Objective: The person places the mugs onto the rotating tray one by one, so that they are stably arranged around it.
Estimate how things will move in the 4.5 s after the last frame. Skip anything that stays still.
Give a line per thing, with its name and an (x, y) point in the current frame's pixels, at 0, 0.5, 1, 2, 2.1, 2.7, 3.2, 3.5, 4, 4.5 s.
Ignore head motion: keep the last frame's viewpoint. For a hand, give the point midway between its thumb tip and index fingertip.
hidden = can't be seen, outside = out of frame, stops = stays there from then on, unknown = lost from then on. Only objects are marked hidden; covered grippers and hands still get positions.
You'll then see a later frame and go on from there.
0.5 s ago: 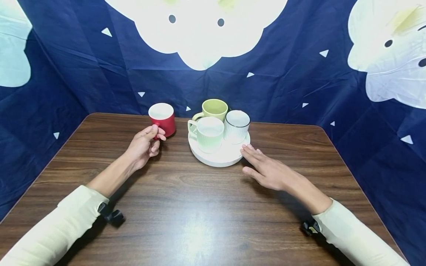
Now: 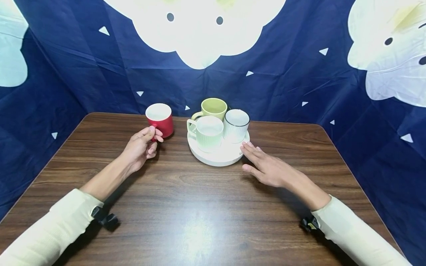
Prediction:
red mug with white interior: (160, 120) (159, 123) (158, 126) (161, 129) (161, 130) (163, 132) (163, 131) (164, 132) (167, 134) (169, 137)
left hand: (152, 130) (150, 134) (148, 137) (151, 140) (152, 140) (154, 142) (154, 143) (155, 144) (156, 147) (157, 150)

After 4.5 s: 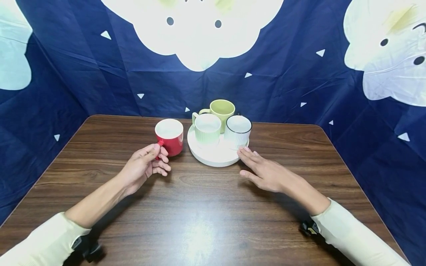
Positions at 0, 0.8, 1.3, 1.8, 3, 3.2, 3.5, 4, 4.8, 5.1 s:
red mug with white interior: (170, 137) (177, 140) (178, 140) (184, 140) (203, 137) (205, 138) (210, 140) (213, 141) stops
left hand: (158, 150) (163, 154) (164, 155) (169, 155) (188, 153) (190, 152) (195, 153) (199, 154) stops

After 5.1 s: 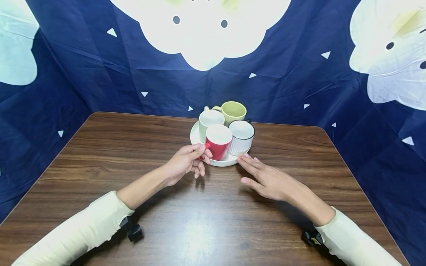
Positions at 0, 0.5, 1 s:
left hand: (203, 153) (194, 143) unknown

